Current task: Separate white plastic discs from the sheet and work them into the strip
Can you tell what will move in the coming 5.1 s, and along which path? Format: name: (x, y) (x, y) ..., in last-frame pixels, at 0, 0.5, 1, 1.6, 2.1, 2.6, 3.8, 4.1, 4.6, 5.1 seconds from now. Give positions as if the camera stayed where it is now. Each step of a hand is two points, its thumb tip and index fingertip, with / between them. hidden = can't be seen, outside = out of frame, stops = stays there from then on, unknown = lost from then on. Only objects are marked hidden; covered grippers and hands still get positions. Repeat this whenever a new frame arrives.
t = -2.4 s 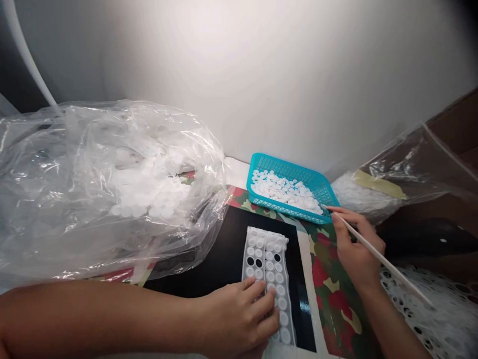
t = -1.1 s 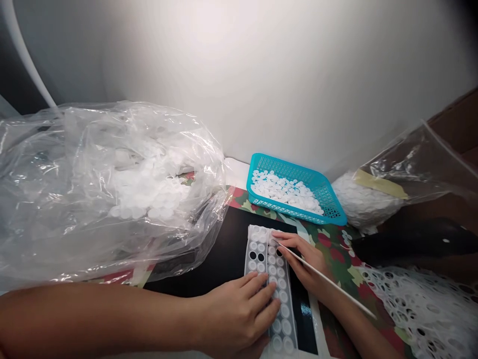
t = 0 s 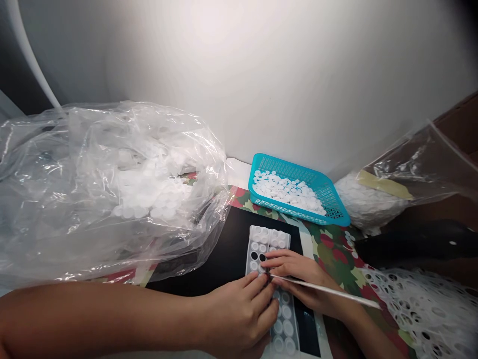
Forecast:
thin white stick tool: (325, 289) (324, 291) (325, 324) (335, 285) (315, 303) (314, 297) (319, 283) (321, 282) (325, 301) (360, 268)
right hand: (279, 281)/(269, 281) (277, 280)/(265, 278) (275, 278)/(266, 279) (289, 253)/(280, 254) (269, 279)/(262, 278) (269, 279)/(262, 279) (276, 258)/(265, 257) (276, 258)/(266, 255) (282, 261)/(270, 251) (314, 233)/(313, 225)

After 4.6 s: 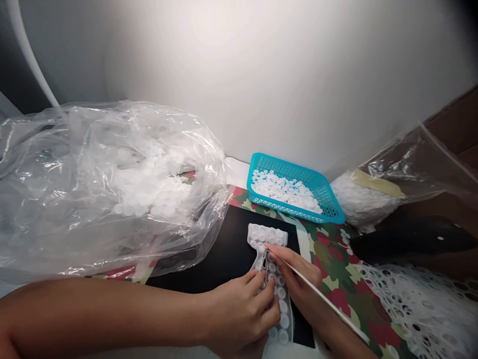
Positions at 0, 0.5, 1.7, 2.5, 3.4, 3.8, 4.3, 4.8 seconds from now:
thin white stick tool: (320, 294) (353, 263) (342, 254) (342, 254) (340, 254) stops
right hand: (279, 257)/(268, 248) (311, 230)/(309, 223) (318, 224)/(316, 219) stops

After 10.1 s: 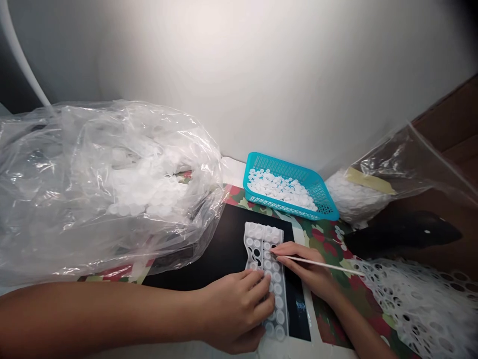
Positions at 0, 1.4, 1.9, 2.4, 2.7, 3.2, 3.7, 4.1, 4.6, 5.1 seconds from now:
thin white stick tool: (320, 263) (346, 268) (328, 289) (334, 311) (335, 312) (334, 313) (323, 321) (331, 288) (334, 268) (334, 288)
right hand: (280, 259)/(275, 257) (301, 247)/(294, 240) (281, 276)/(273, 274) (281, 281)/(270, 276) (282, 282)/(270, 276) (281, 282)/(271, 275) (279, 279)/(266, 272) (283, 265)/(272, 261) (292, 247)/(284, 245) (286, 267)/(276, 264)

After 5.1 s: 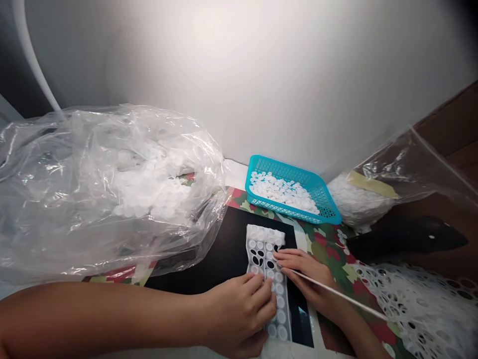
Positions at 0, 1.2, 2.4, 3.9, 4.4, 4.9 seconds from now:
thin white stick tool: (336, 292) (333, 280) (340, 300) (343, 295) (338, 287) (328, 288)
right hand: (288, 271)/(277, 267) (289, 272)/(282, 274) (289, 278)/(278, 275) (304, 251)/(295, 243) (295, 255)/(286, 248) (286, 262)/(276, 256)

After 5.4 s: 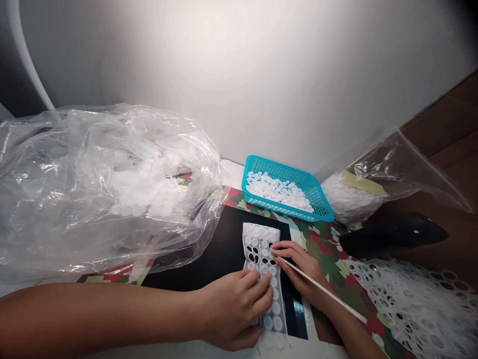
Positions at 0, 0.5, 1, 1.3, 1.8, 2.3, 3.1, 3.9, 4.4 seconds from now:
thin white stick tool: (321, 286) (322, 284) (322, 284) (322, 283) (321, 284) (320, 284) (317, 275) (363, 263) (337, 253)
right hand: (281, 258)/(273, 257) (281, 259)/(274, 256) (282, 258)/(275, 255) (283, 258)/(274, 255) (281, 259)/(274, 254) (281, 258)/(274, 254) (284, 255)/(275, 250) (321, 234)/(317, 223) (322, 226)/(318, 212)

